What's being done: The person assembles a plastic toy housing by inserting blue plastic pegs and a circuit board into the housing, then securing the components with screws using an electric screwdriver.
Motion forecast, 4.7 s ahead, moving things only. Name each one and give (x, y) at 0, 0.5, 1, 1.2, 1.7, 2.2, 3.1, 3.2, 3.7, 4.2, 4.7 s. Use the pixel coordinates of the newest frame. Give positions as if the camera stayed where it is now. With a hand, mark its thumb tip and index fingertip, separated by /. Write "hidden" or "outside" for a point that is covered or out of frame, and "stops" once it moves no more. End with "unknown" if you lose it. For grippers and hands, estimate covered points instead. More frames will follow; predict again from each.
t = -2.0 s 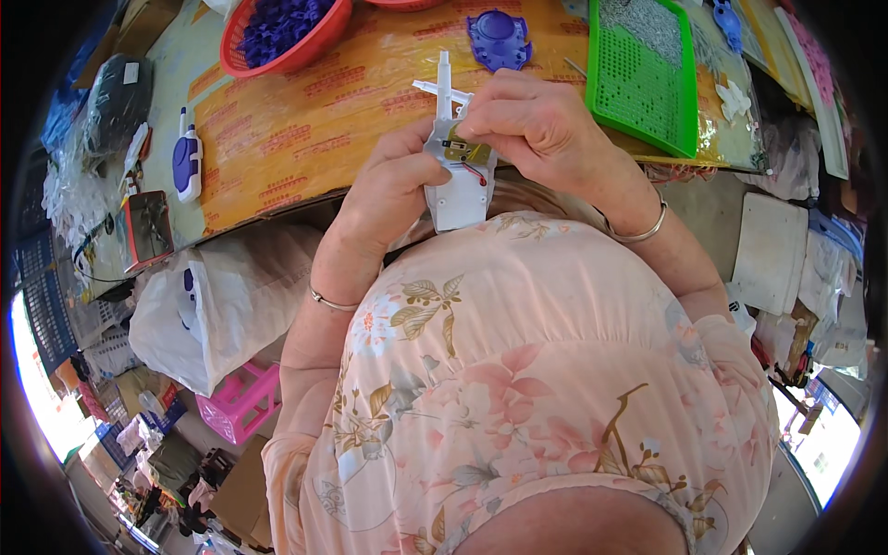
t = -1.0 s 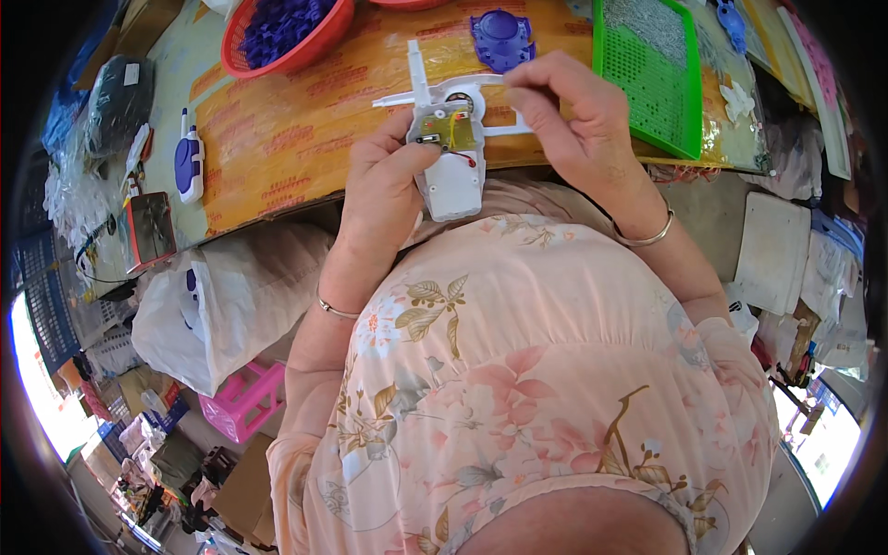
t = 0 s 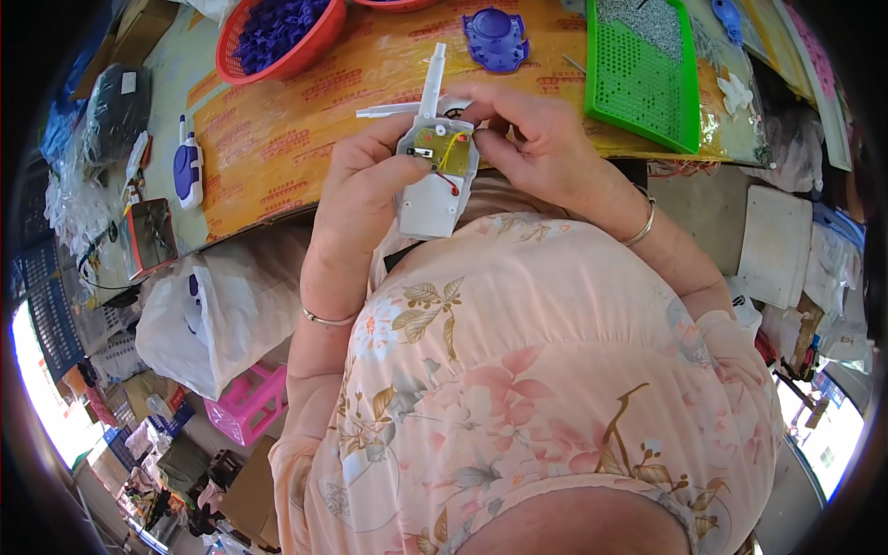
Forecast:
white plastic toy housing: (434, 180) (436, 184) (436, 171) (453, 174) (451, 171) (452, 170) (456, 172) (456, 172) (460, 170) (457, 166) (452, 162)
small yellow-green circuit board: (441, 151) (446, 155) (436, 141) (447, 147) (445, 141) (446, 141) (445, 131) (445, 131) (443, 127) (448, 128) (451, 129)
left hand: (421, 166)/(449, 117) (425, 164)/(448, 120) (420, 155)/(437, 110) (441, 163)/(453, 113) (438, 158)/(450, 116) (444, 175)/(459, 120) (455, 150)/(462, 123) (457, 152)/(462, 123) (449, 155)/(462, 121) (437, 153)/(456, 111) (427, 148)/(450, 109)
right hand: (480, 144)/(453, 102) (475, 120)/(456, 104) (466, 136)/(461, 122) (468, 136)/(465, 124) (470, 138)/(471, 126) (468, 131)/(473, 125) (472, 116)/(470, 111) (471, 116)/(471, 112) (469, 111)/(467, 107) (474, 117)/(472, 108) (482, 125)/(483, 117)

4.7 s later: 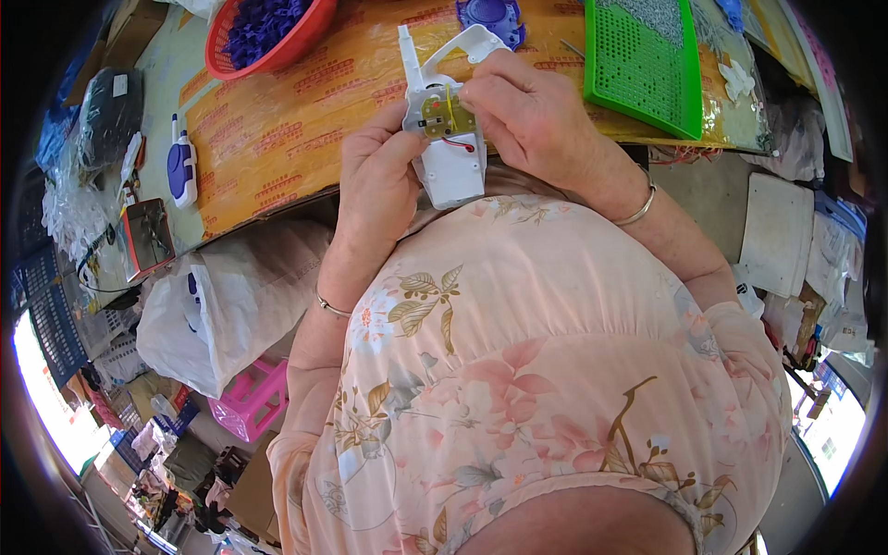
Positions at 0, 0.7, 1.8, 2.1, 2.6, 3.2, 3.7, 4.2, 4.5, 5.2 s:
white plastic toy housing: (448, 150) (446, 152) (447, 153) (445, 149) (452, 153) (450, 154) (444, 148) (461, 136) (466, 133) (474, 132)
small yellow-green circuit board: (447, 117) (442, 120) (442, 121) (439, 120) (444, 122) (441, 124) (434, 111) (455, 107) (459, 104) (467, 103)
left hand: (422, 136)/(445, 96) (434, 136)/(450, 103) (432, 139)/(449, 101) (428, 138)/(445, 101) (430, 142)/(452, 98) (430, 140)/(451, 103) (418, 129)/(442, 97) (443, 126)/(464, 94) (446, 119)/(471, 87) (454, 121)/(480, 86)
right hand: (478, 112)/(479, 103) (471, 114)/(471, 103) (467, 120)/(460, 106) (467, 118)/(461, 110) (473, 115)/(461, 96) stops

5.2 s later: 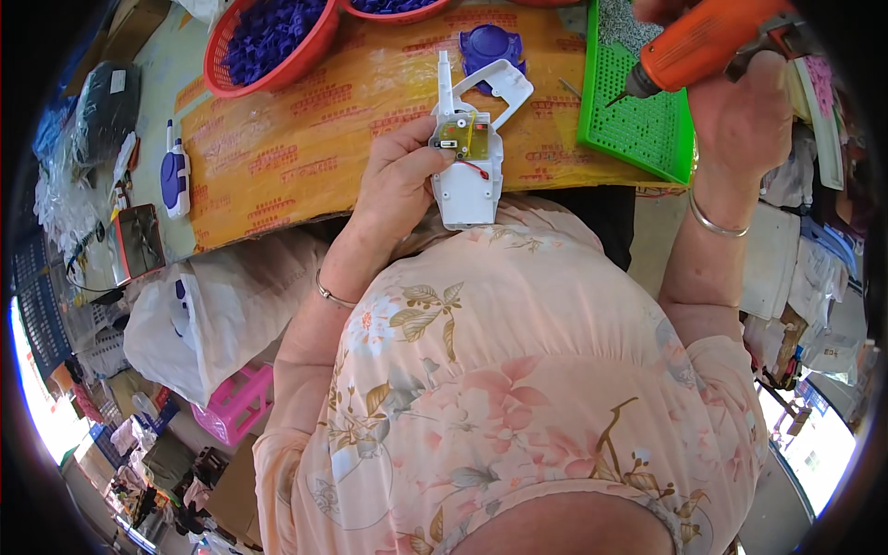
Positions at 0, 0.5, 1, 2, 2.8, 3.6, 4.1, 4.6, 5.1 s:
small yellow-green circuit board: (462, 139) (466, 150) (459, 158) (469, 138) (476, 135) (469, 139) (467, 139) (471, 137) (476, 136)
orange electric screwdriver: (701, 39) hidden hidden hidden hidden (693, 64) (688, 64) (705, 74) (696, 94)
left hand: (448, 156)/(476, 121) (450, 168)/(480, 135) (433, 173)/(468, 141) (449, 157)/(477, 120) (456, 155)/(484, 118) (451, 160)/(478, 122) (451, 160)/(477, 119) (456, 155)/(483, 121) (460, 152)/(488, 127)
right hand: (773, 58)/outside (491, 150)/(492, 133) (486, 150)/(491, 141) (804, 83)/(800, 63) unknown

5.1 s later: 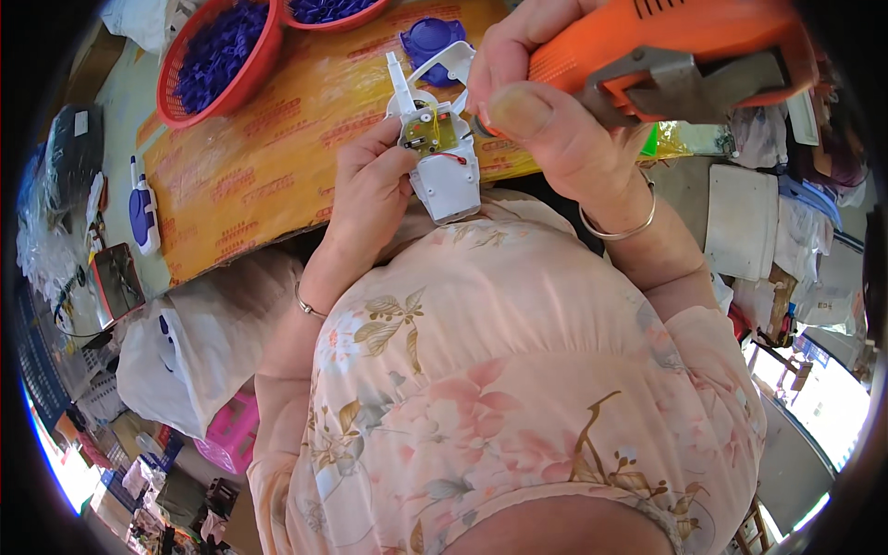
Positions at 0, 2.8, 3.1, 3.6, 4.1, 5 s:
white plastic toy housing: (440, 161) (425, 187) (425, 188) (427, 191) stops
small yellow-green circuit board: (430, 133) (425, 158) (427, 159) (431, 163) stops
orange electric screwdriver: (652, 58) outside stops
left hand: (415, 152)/(442, 122) (415, 165)/(439, 134) (413, 167)/(436, 136) (418, 167)/(447, 133) (420, 165)/(445, 139) (412, 167)/(426, 132)
right hand: (497, 72)/(542, 43) (427, 135)/(431, 131) (426, 131)/(438, 129) (429, 123)/(439, 127) (425, 124)/(442, 123) (424, 129)/(439, 127)

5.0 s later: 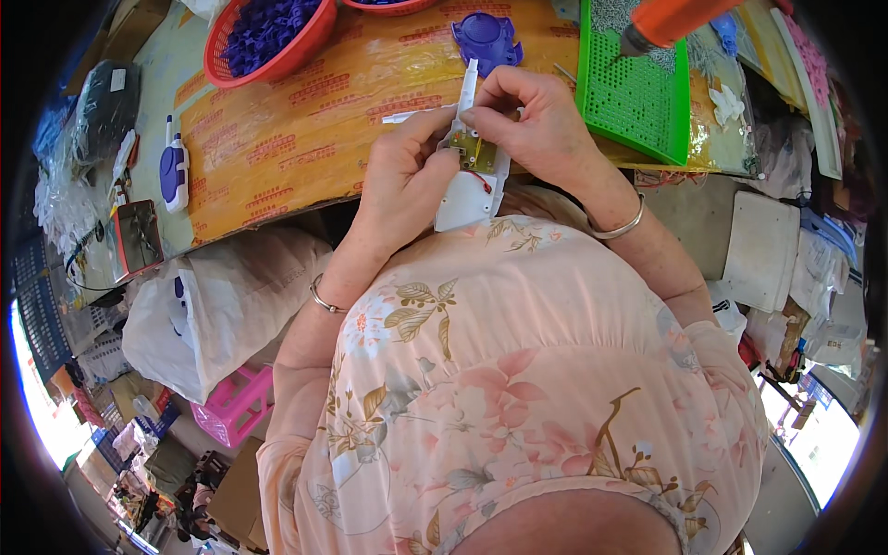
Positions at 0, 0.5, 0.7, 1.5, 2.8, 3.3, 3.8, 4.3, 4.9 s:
small yellow-green circuit board: (473, 151) (473, 158) (471, 158) (454, 154) stops
left hand: (454, 151)/(470, 120) (450, 136)/(462, 122) (446, 137)/(458, 123) (435, 108)/(462, 117) (430, 109)/(457, 110) stops
right hand: (468, 117)/(483, 116) (462, 120)/(475, 118) (459, 122)/(471, 121) (560, 64)/(552, 62) (442, 83)/(437, 78) (439, 87)/(443, 77) (432, 88)/(438, 80) (433, 79)/(441, 78) (430, 74)/(439, 72)

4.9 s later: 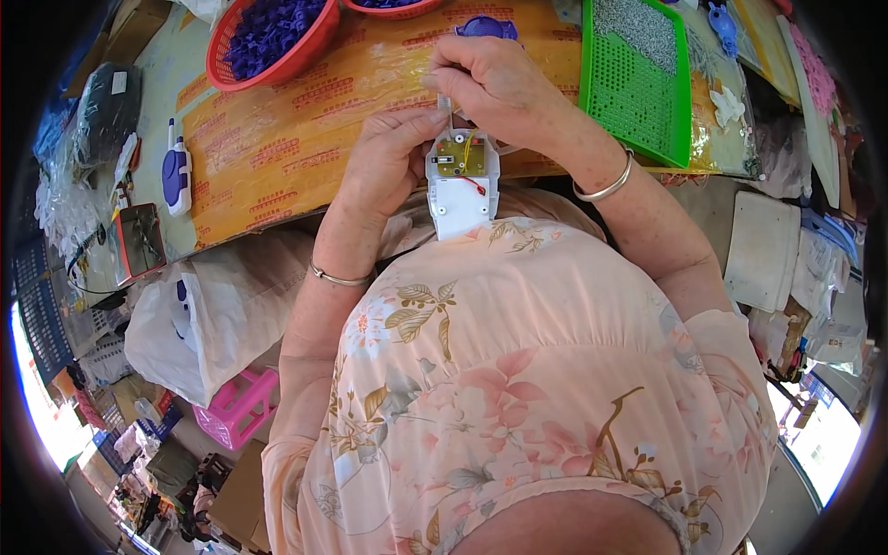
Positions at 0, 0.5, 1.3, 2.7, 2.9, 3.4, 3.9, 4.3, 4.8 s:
white plastic toy housing: (462, 179) (463, 179) (462, 177) (460, 178) (460, 180) (452, 184) (450, 182) stops
small yellow-green circuit board: (461, 157) (461, 157) (461, 156) (459, 157) (457, 160) (449, 163) (447, 160) stops
orange electric screwdriver: hidden hidden hidden hidden hidden hidden (609, 6) (682, 45) (680, 50)
left hand: (438, 112)/(458, 118) (435, 113)/(455, 118) (433, 113)/(457, 113) (435, 118)/(458, 124) (435, 117)/(458, 124) (423, 123)/(446, 127) (421, 122)/(443, 125) (409, 121)/(434, 124) (411, 118)/(438, 121)
right hand: (434, 77)/(444, 76) (434, 81)/(442, 78) (434, 80)/(442, 81) (749, 30)/(748, 16) unknown

